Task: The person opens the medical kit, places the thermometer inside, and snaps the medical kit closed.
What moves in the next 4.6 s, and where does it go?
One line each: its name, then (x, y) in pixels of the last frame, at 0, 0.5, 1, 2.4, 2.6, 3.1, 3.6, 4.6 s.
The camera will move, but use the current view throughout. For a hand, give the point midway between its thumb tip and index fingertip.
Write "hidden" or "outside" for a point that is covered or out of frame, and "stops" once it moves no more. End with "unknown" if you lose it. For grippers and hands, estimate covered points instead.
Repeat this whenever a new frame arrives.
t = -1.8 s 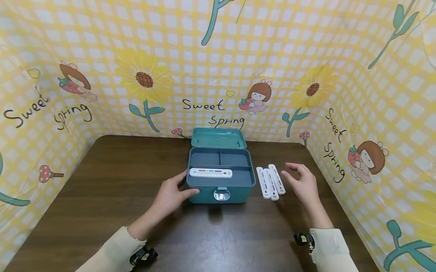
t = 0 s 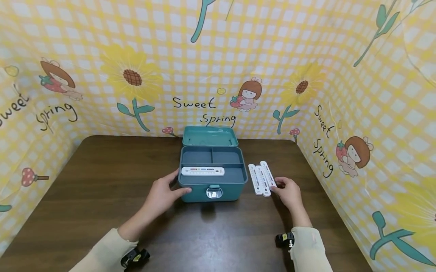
white thermometer case: (268, 175) (269, 175) (269, 175) (275, 162) (275, 163) (274, 158) (268, 158) (252, 166)
right hand: (265, 183) (265, 184) (267, 185) (277, 173) (277, 173) (279, 169) (274, 167) (262, 169)

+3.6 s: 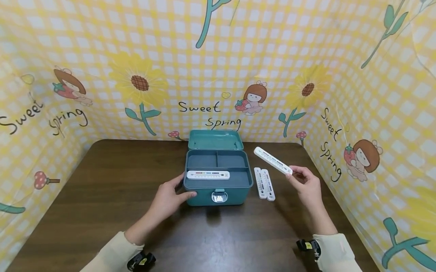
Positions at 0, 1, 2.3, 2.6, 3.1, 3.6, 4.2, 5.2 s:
white thermometer case: (273, 161) (257, 169) (245, 179) (241, 180) (234, 180) (226, 180) (219, 181) (209, 182)
right hand: (279, 170) (267, 172) (254, 177) (251, 177) (245, 178) (237, 177) (229, 179) (221, 181)

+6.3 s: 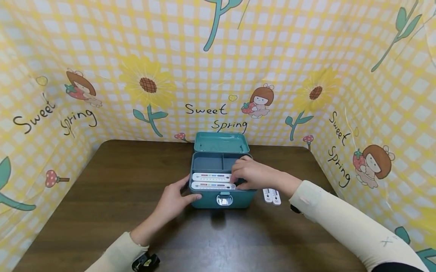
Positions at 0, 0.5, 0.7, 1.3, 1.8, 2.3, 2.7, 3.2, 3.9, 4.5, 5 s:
white thermometer case: (275, 191) (275, 191) (275, 191) (275, 191) (275, 191) (275, 191) (275, 191) (275, 191) (275, 188) (276, 186) (280, 183)
right hand: (226, 186) (227, 182) (230, 178) (249, 165) (267, 168) (272, 181) (274, 183) (271, 188) (268, 196) (270, 197) (276, 194)

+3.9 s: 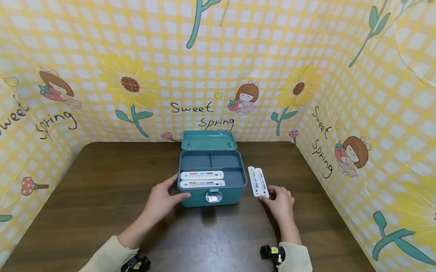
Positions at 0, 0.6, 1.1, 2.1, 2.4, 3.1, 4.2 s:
white thermometer case: (262, 183) (263, 181) (267, 178) (270, 160) (269, 159) (266, 156) (252, 160)
right hand: (257, 191) (258, 192) (265, 189) (271, 173) (271, 171) (270, 166) (260, 163)

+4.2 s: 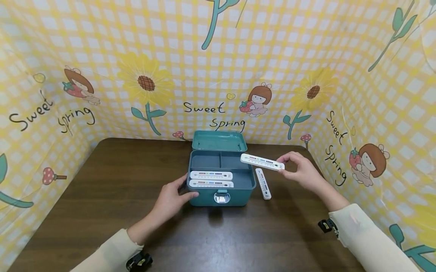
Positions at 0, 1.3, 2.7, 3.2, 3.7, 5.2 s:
white thermometer case: (262, 162) (239, 172) (220, 172) (215, 173) stops
right hand: (270, 166) (246, 170) (229, 172) (224, 175) (222, 173) (228, 169)

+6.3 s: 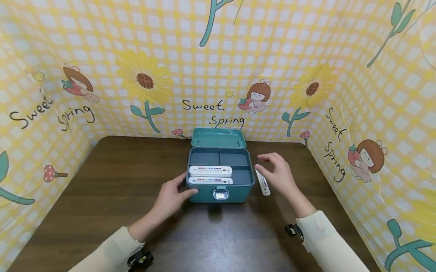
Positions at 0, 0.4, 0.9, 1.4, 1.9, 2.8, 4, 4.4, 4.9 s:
white thermometer case: (263, 181) (263, 181) (263, 181) (263, 181) (263, 181) (264, 180) (274, 167) (276, 162) (277, 158)
right hand: (249, 161) (257, 165) (260, 171) (263, 177) (262, 181) (256, 190) (270, 179) (275, 173) (279, 168)

